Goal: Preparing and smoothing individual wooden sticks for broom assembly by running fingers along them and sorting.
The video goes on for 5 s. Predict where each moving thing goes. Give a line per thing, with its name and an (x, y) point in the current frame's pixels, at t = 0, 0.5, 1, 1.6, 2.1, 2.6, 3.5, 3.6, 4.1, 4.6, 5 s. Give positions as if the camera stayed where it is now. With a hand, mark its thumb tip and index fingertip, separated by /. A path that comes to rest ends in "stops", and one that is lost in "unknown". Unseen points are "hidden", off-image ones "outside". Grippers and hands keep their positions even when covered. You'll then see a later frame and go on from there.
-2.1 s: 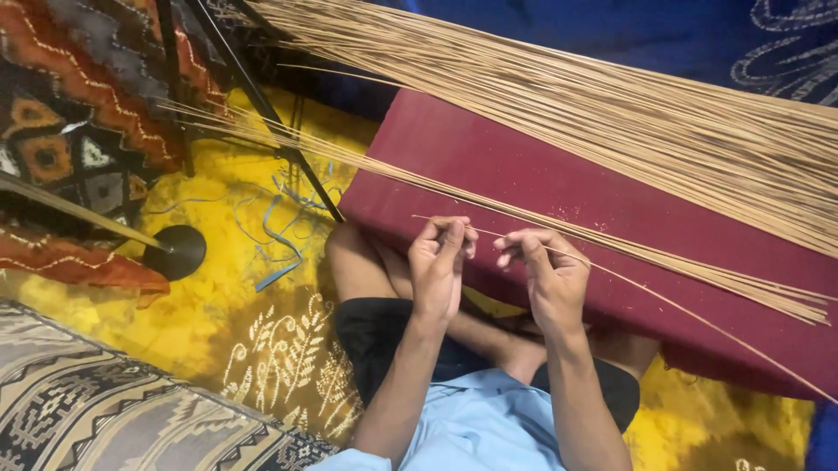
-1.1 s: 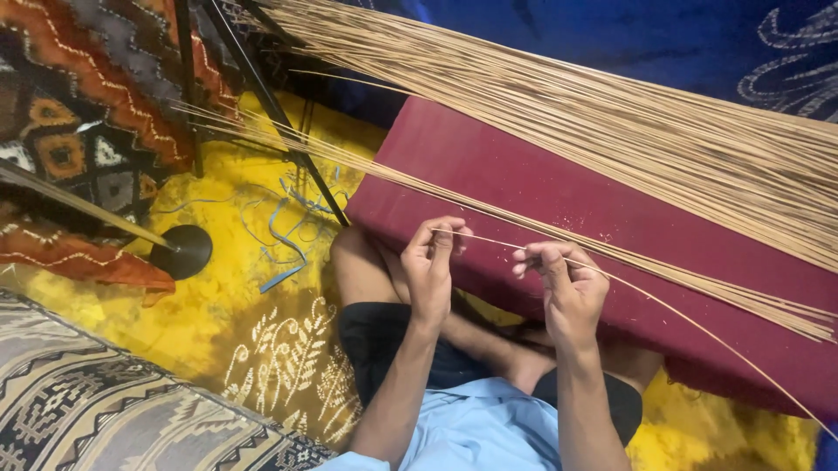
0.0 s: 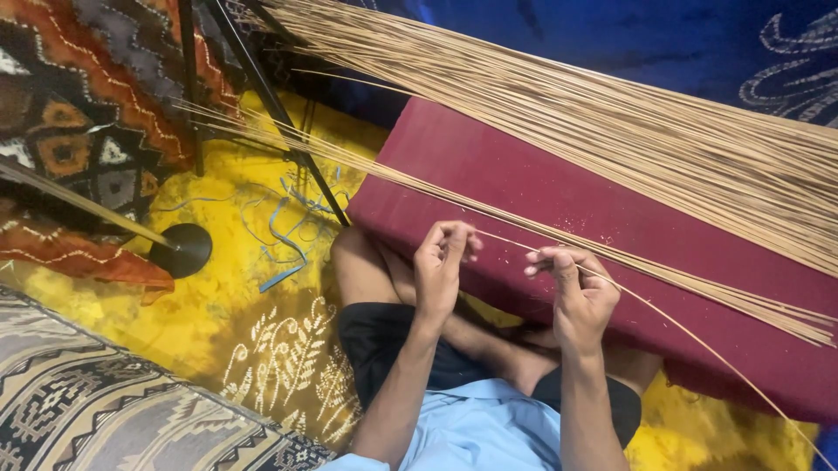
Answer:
left hand: (466, 227)/(477, 235) (476, 231)/(484, 254) (488, 237)/(496, 263) (496, 237)/(499, 240) (469, 228)/(486, 247) (512, 247)/(517, 259) (513, 245)/(507, 226) (515, 244)/(522, 249) (510, 243)/(520, 256) (516, 243)/(521, 223) (525, 252)/(525, 265)

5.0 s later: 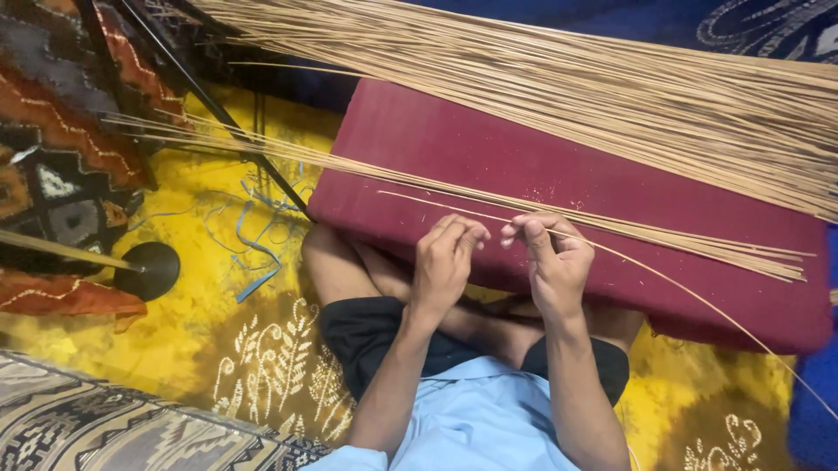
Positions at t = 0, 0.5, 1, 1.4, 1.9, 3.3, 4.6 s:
long thin wooden stick: (631, 260) (630, 253) (629, 254) (612, 277) (606, 273) (583, 255) (512, 244)
left hand: (486, 227)/(488, 241) (452, 205)/(465, 205) (458, 209)/(468, 212) (436, 200)/(447, 200) (416, 200)/(429, 203) (477, 225)/(488, 227) (500, 238)/(509, 247)
right hand: (532, 221)/(517, 223) (533, 213)/(519, 214) (488, 220)/(481, 222) (465, 246)/(496, 188) (482, 227)/(472, 233) (502, 237)/(490, 231) (528, 223)/(514, 240)

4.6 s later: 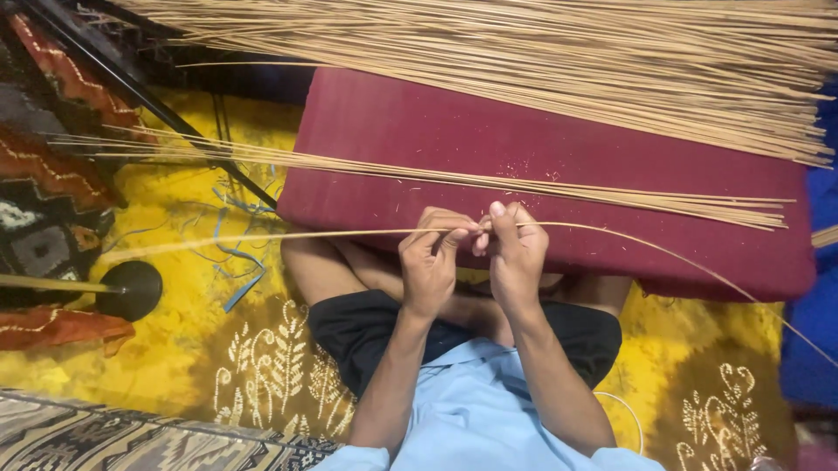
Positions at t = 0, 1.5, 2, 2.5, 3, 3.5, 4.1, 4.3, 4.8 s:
long thin wooden stick: (482, 228) (446, 221) (429, 220) (434, 225) (425, 215) (416, 219) (404, 219) (409, 224) (396, 222)
left hand: (466, 224)/(478, 231) (450, 215)/(461, 217) (430, 213)/(449, 217) (448, 216)/(463, 224) (426, 208)/(443, 216) (457, 213)/(468, 216) (470, 215)/(482, 220) (472, 219)/(486, 224) (463, 220)/(478, 220)
right hand: (497, 204)/(486, 223) (497, 219)/(491, 204) (524, 210)/(515, 192) (524, 212)/(508, 205) (524, 225)/(514, 207) (542, 213)/(534, 196) (524, 228)/(519, 207) (549, 216)/(532, 203) (563, 215)/(539, 206)

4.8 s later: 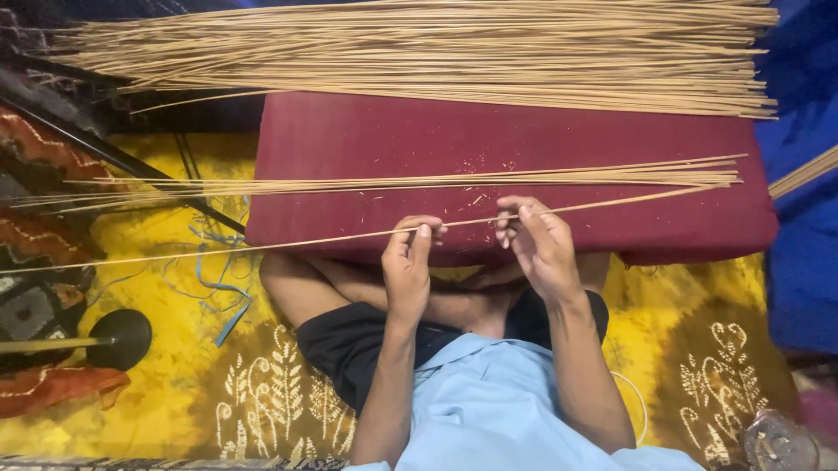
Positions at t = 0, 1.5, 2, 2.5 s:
long thin wooden stick: (360, 235) (327, 238) (327, 231) (324, 229)
left hand: (426, 224)/(441, 223) (454, 225)/(467, 226) (454, 225)/(466, 231) (453, 226)/(462, 236)
right hand: (524, 207)/(500, 201) (496, 238)/(489, 234) (506, 240)/(503, 235) (498, 238)/(494, 237)

